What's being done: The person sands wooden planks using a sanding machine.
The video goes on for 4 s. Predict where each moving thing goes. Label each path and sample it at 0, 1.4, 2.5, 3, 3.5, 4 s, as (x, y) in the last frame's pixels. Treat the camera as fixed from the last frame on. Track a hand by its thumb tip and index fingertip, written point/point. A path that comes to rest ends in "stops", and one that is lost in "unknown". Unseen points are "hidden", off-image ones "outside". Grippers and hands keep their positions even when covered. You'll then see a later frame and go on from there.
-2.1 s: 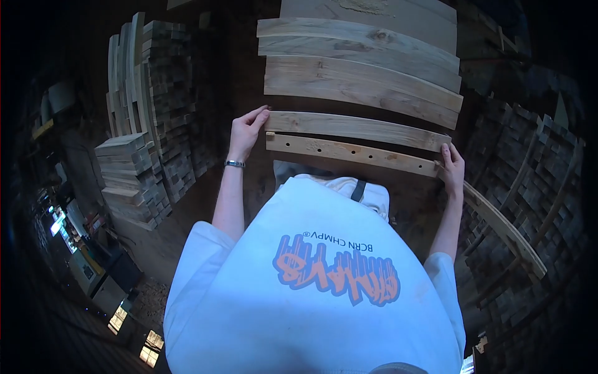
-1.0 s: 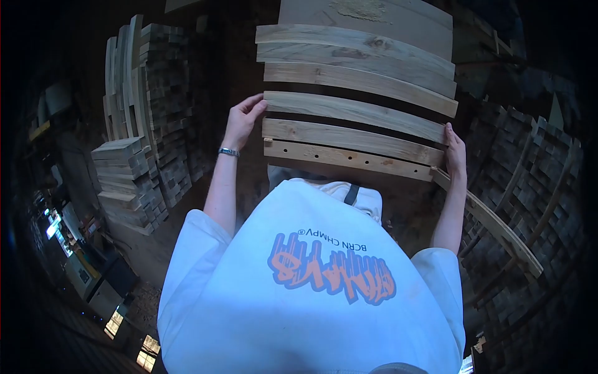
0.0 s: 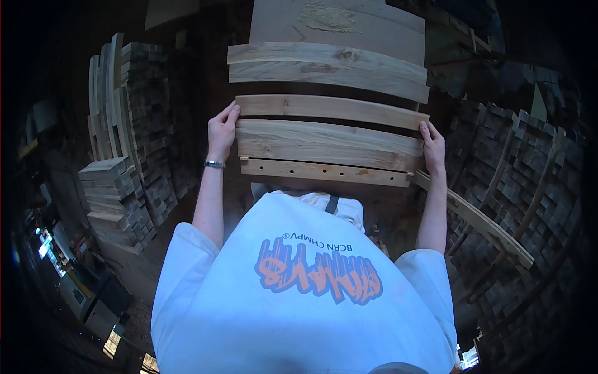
curved wooden plank: (329, 75) (352, 100) (333, 95) (339, 95) stops
curved knotty wooden plank: (329, 55) (329, 55) (329, 55) (337, 76) (336, 73) (348, 74)
left hand: (237, 107)/(235, 102) (235, 98)/(241, 93) (238, 77)/(241, 73) (238, 76)/(240, 71) (235, 77)/(239, 76) (265, 76)/(254, 63)
right hand: (422, 123)/(419, 118) (421, 122)/(421, 119) (424, 97)/(420, 94) (427, 99)/(424, 97) (425, 101)/(416, 99) (334, 151)/(364, 125)

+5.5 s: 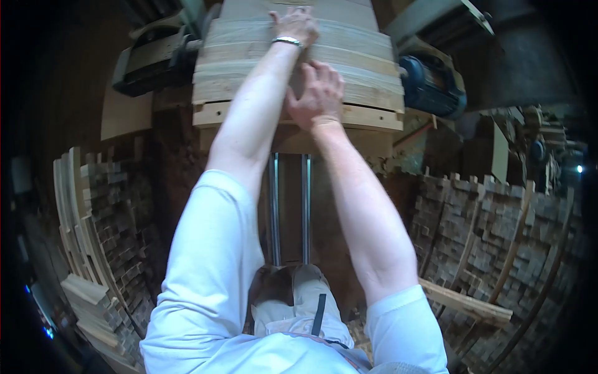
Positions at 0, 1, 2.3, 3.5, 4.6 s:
curved wooden plank: (297, 91) (296, 50) (304, 312) (116, 333) (64, 292)
curved wooden plank: (297, 73) (295, 34) (303, 300) (120, 331) (72, 297)
curved tan wooden plank: (297, 56) (296, 21) (300, 256) (109, 357) (87, 314)
curved wooden plank: (296, 41) (295, 8) (297, 235) (110, 352) (95, 319)
curved knotty wooden plank: (296, 28) outside (294, 223) (110, 358) (94, 331)
wooden sliding table with drilled fence: (297, 42) (294, 11) (289, 225) stops
left hand: (311, 22)/(306, 9) outside (303, 276)/(314, 241) outside/(107, 363) (82, 319)/(84, 332)
right hand: (285, 86)/(307, 65) (285, 50)/(307, 28) (378, 241)/(398, 226) (133, 344)/(130, 315) (73, 299)/(65, 274)

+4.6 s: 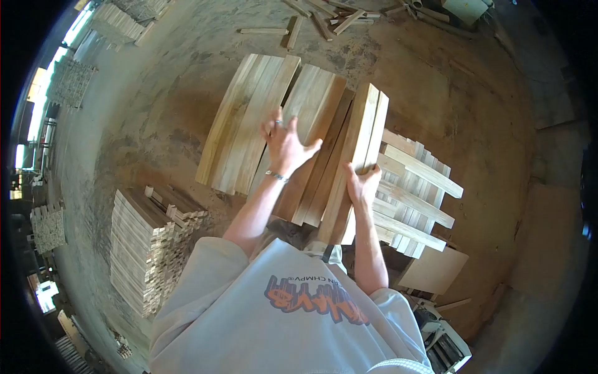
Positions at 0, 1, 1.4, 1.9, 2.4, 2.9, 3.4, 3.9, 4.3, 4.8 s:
curved wooden plank: (366, 164) (296, 154) (296, 154) hidden hidden hidden hidden hidden hidden hidden
curved wooden plank: (350, 161) (287, 148) (287, 148) hidden hidden hidden hidden hidden hidden hidden
curved tan wooden plank: (311, 148) (277, 142) (277, 142) hidden hidden hidden hidden hidden hidden hidden
curved wooden plank: (295, 140) (269, 136) (269, 136) hidden hidden hidden hidden hidden hidden hidden
curved knotty wooden plank: (282, 134) (258, 131) (258, 131) hidden hidden hidden hidden hidden hidden hidden
curved wooden plank: hidden hidden (124, 222) (128, 212) (132, 209) (134, 214) (129, 231) (187, 338) outside outside
curved wooden plank: hidden hidden hidden hidden hidden (158, 206) (167, 217) (217, 320) outside (277, 367)
curved reddish wooden plank: hidden hidden hidden hidden hidden (166, 202) (181, 216) (230, 317) (272, 371) (290, 365)
curved wooden plank: hidden hidden hidden hidden hidden (157, 202) (170, 227) (223, 328) outside outside
curved pale wooden plank: hidden hidden hidden hidden hidden (156, 199) (170, 234) (227, 334) outside outside
left hand: (312, 141)/(290, 113) (221, 136)/(216, 134) (176, 247)/(181, 249) (141, 222)/(134, 220) (138, 212)/(131, 209) (146, 222)/(136, 213) (143, 264)/(132, 245) (187, 329)/(197, 337) outside outside
right hand: (347, 165)/(378, 166) (352, 169)/(351, 161) (224, 105)/(248, 84) (151, 204)/(157, 206) (157, 194)/(164, 196) (157, 187)/(163, 188) (168, 219)/(173, 208) (227, 324)/(234, 316) outside/(269, 373) outside/(276, 368)

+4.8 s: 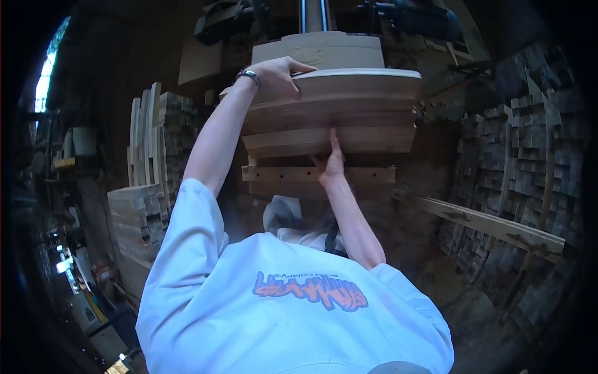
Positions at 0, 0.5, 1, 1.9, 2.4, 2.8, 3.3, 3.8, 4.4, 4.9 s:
curved wooden plank: (328, 146) (326, 137) (312, 150) (311, 157) stops
curved wooden plank: (328, 132) (328, 124) (328, 124) (311, 127) (310, 142) stops
curved reddish wooden plank: (327, 112) (327, 110) (327, 110) (327, 110) (327, 110) (318, 111) (314, 119) (311, 127) stops
curved wooden plank: (326, 93) (323, 95) (317, 92) (317, 92) (317, 92) (317, 92) (317, 92) (317, 92) (317, 92) (313, 101)
curved pale wooden plank: (324, 75) (321, 77) (312, 75) stops
left hand: (297, 95)/(316, 71) (316, 90)/(307, 74) (244, 152)/(245, 149) (242, 135)/(244, 135) (242, 148)/(248, 147) (244, 117)/(246, 122) (243, 121)/(245, 127) (242, 135)/(246, 137) (237, 130)/(245, 132) (243, 113)/(246, 112)
right hand: (332, 133)/(328, 133) (340, 145)/(336, 147) (403, 150)/(402, 151) (390, 123)/(395, 130) (395, 143)/(393, 143) (388, 106)/(395, 109) (394, 111)/(400, 115) (394, 117)/(394, 123) (399, 103)/(400, 106) (395, 103)/(395, 105)

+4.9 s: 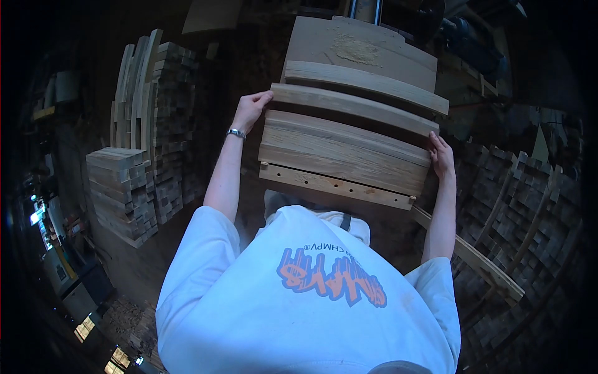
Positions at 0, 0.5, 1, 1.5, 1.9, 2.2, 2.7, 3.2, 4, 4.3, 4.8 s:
wooden sliding table with drilled fence: (353, 115) (353, 115) (353, 115) (353, 115) (353, 115) (353, 115) (353, 115) (353, 115) (370, 41) outside outside
curved wooden plank: (343, 169) (343, 169) (343, 169) (343, 169) (343, 169) (343, 169) (343, 169) (343, 169) (362, 84) (374, 26) (373, 2)
curved wooden plank: (346, 153) (346, 153) (346, 153) (346, 153) (346, 153) (346, 153) (346, 153) (346, 153) (365, 69) (375, 16) outside
curved reddish wooden plank: (349, 134) (349, 134) (349, 134) (349, 134) (349, 134) (349, 134) (349, 134) (349, 134) (368, 55) (377, 7) outside
curved wooden plank: (356, 106) (353, 115) (355, 120) (355, 120) (355, 120) (355, 120) (355, 120) (355, 120) (370, 43) outside outside
curved pale wooden plank: (368, 80) (368, 80) (367, 82) (359, 100) (357, 102) (357, 100) (358, 103) (362, 105) (372, 31) outside outside
left hand: (270, 94)/(272, 92) (267, 106)/(271, 104) (271, 84)/(276, 90) (272, 85)/(275, 85) (273, 78)/(276, 75) (270, 89)/(274, 92) (270, 89)/(273, 90) (296, 93)/(291, 80) (381, 32)/(376, 18) outside outside
right hand: (433, 134)/(429, 132) (428, 148)/(424, 146) (441, 103)/(440, 105) (432, 129)/(430, 124) (434, 123)/(436, 118) (429, 130)/(427, 131) (430, 131)/(425, 130) (350, 162)/(376, 142) (353, 75)/(371, 62) (362, 19)/(379, 9) outside

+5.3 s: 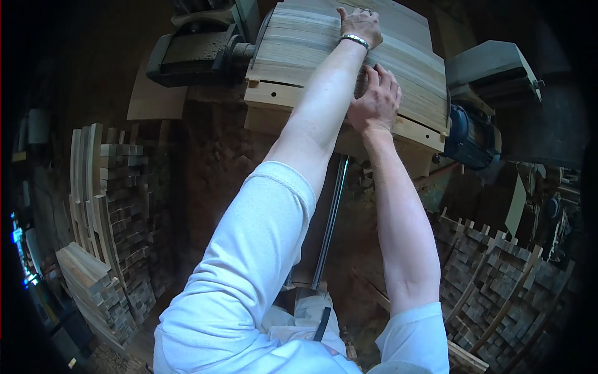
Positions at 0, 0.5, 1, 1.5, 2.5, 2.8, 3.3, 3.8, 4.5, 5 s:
wooden sliding table with drilled fence: (352, 39) (351, 50) (335, 178) (320, 256) (320, 256) (320, 256) hidden hidden hidden hidden
curved wooden plank: (348, 87) (352, 97) (324, 265) (303, 330) (297, 319) (199, 308) (82, 252) (79, 265) stops
curved wooden plank: (349, 70) (354, 80) (328, 248) (306, 319) (302, 307) (197, 299) (85, 258) (82, 272) stops
curved reddish wooden plank: (351, 53) (354, 62) (333, 223) (312, 290) (221, 371) (153, 373) (96, 343) (95, 319) (88, 310) (93, 314)
curved wooden plank: (353, 38) (357, 48) (338, 208) (314, 282) (210, 371) outside (95, 349) (96, 326) (92, 317) (96, 319)
curved pale wooden plank: (355, 24) (359, 35) (343, 188) (318, 266) (203, 365) (144, 371) (96, 351) (98, 331) (96, 323) (100, 324)
left hand: (371, 27)/(372, 17) (369, 35)/(369, 21) (353, 186)/(356, 166) (327, 301)/(335, 279) outside/(205, 350) outside/(144, 363) (112, 372)/(105, 351) (92, 318)/(92, 329) (92, 327)/(105, 330) (134, 363)/(137, 359)
right hand: (347, 84)/(370, 66) (339, 94)/(371, 73) (303, 263)/(350, 242) (386, 282)/(401, 278) (310, 342)/(306, 311) (212, 343)/(210, 319) (78, 279)/(84, 273) (72, 292)/(72, 275) (91, 319)/(77, 298) (97, 327)/(87, 321)

